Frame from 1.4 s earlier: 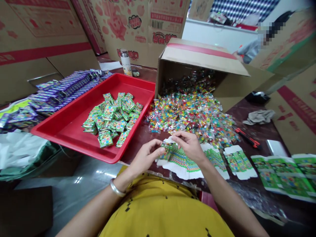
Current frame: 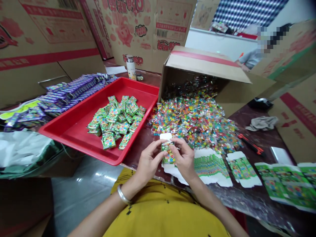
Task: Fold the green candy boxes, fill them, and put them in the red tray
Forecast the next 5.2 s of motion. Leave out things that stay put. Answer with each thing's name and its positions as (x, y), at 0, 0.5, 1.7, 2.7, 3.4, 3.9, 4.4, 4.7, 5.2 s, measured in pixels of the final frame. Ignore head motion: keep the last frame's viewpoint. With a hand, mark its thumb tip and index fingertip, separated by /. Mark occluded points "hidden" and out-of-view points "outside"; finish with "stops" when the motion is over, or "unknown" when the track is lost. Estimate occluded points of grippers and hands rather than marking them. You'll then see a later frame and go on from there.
green candy box: (167, 153) (165, 160) (163, 153) (162, 144) (166, 151) (164, 154) (129, 128) (112, 115) (112, 115)
left hand: (167, 154)/(166, 143) (165, 155)/(160, 145) (159, 151)/(154, 143) (165, 151)/(157, 132) (167, 154)/(161, 142) (165, 156)/(165, 142) (131, 128)/(121, 106) (168, 167)/(166, 143) (170, 157)/(170, 155)
right hand: (172, 146)/(171, 143) (168, 149)/(169, 149) (166, 127)/(166, 125) (167, 137)/(163, 132) (167, 142)/(169, 142) (168, 146)/(167, 147) (172, 142)/(173, 142) (167, 149)/(168, 144) (177, 141)/(177, 141)

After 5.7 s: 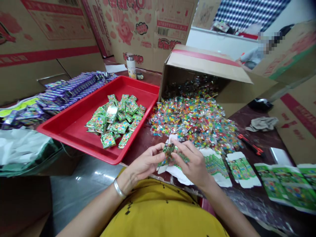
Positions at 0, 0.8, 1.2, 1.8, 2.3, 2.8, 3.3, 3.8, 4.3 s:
green candy box: (168, 155) (162, 148) (163, 148) (164, 156) (164, 159) (163, 165) (154, 146) (160, 147) (161, 147)
clear packet of colorful candy: hidden hidden hidden hidden hidden hidden (168, 127) (164, 136) hidden
left hand: (168, 156)/(170, 151) (167, 148)/(168, 146) (163, 150)/(156, 136) (163, 154)/(161, 146) (163, 158)/(163, 142) (162, 159)/(159, 154) (155, 152)/(154, 144) (159, 152)/(160, 147) (163, 152)/(159, 138)
right hand: (175, 154)/(173, 139) (170, 150)/(173, 142) (170, 146)/(173, 138) (170, 147)/(171, 145) (166, 146)/(169, 148) (170, 144)/(167, 146) (167, 133)/(167, 129) (163, 136)/(166, 135) (166, 143)/(165, 138)

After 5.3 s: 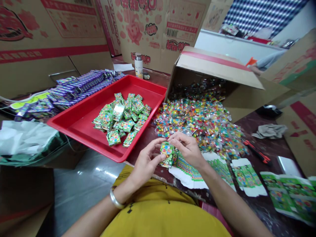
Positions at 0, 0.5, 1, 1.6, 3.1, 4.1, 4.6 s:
green candy box: (167, 154) (125, 124) hidden hidden hidden hidden hidden
green candy box: hidden (173, 156) (173, 156) (176, 156) (171, 151) (172, 160) (168, 168)
left hand: (168, 156)/(168, 141) (155, 145)/(153, 124) (171, 167)/(172, 143) (172, 167)/(171, 147) (171, 153)/(165, 138) (170, 157)/(169, 144) (168, 161)/(168, 156)
right hand: (171, 142)/(171, 148) (175, 151)/(176, 145) (172, 154)/(170, 146) (178, 147)/(177, 145) (177, 148)/(178, 139) (174, 146)/(177, 150) (175, 152)/(173, 154)

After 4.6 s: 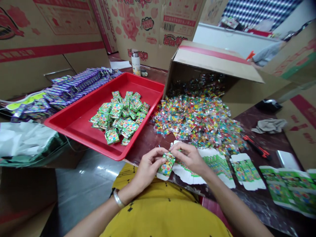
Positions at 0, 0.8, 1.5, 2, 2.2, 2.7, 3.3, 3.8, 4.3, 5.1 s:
green candy box: (166, 165) (163, 146) (168, 147) (169, 151) (170, 151) (164, 151) (118, 103) hidden hidden hidden
left hand: (166, 158)/(166, 153) (164, 154)/(164, 148) (169, 152)/(165, 138) (170, 153)/(164, 141) (169, 155)/(166, 138) (166, 151)/(163, 139) (160, 141)/(161, 123) (175, 156)/(173, 151) (175, 159)/(179, 146) (169, 151)/(166, 136)
right hand: (174, 148)/(171, 150) (171, 130)/(174, 132) (171, 142)/(171, 137) (170, 141)/(173, 142) (170, 140)/(173, 142) (163, 164)/(164, 139) (182, 142)/(180, 143) (185, 140)/(184, 142) (178, 156)/(176, 144) (176, 146)/(177, 137)

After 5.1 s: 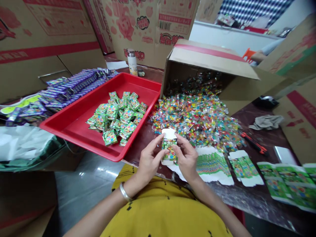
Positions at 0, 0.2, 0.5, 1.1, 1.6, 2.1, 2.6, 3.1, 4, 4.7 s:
green candy box: (169, 148) (169, 156) (166, 158) (165, 157) (162, 162) (160, 159) (162, 150) (165, 150) (168, 153) (165, 155)
clear packet of colorful candy: hidden hidden hidden hidden hidden (155, 129) (165, 129) hidden hidden hidden
left hand: (167, 151)/(163, 136) (168, 154)/(169, 145) (166, 153)/(162, 145) (163, 154)/(165, 141) (163, 157)/(161, 150) (155, 159)/(153, 148) (161, 158)/(161, 151) (167, 157)/(165, 149) (168, 151)/(165, 141) (166, 153)/(167, 142)
right hand: (173, 146)/(175, 137) (173, 147)/(172, 147) (170, 145)/(174, 144) (169, 144)/(171, 149) (166, 152)/(164, 152) (154, 135)/(154, 129) (169, 132)/(169, 129) (170, 144)/(166, 143) (172, 145)/(173, 142) (169, 143)/(169, 148)

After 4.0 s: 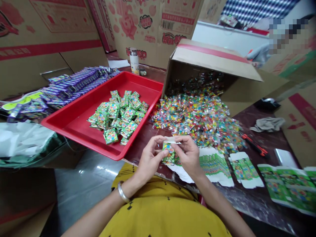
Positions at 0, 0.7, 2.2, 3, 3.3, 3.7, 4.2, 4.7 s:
green candy box: hidden hidden (174, 153) (173, 148) (173, 148) (172, 153) (171, 154) (168, 156)
left hand: (170, 151)/(166, 141) (167, 153)/(169, 142) (175, 159)/(181, 151) (174, 149)/(174, 145) (172, 151)/(168, 136) (171, 152)/(167, 142) (170, 154)/(171, 137) (166, 155)/(159, 150)
right hand: (174, 145)/(175, 142) (171, 143)/(171, 148) (185, 149)/(183, 138) (178, 148)/(178, 147) (177, 145)/(178, 137) (177, 144)/(180, 142) (175, 141)/(177, 144) (183, 141)/(181, 141)

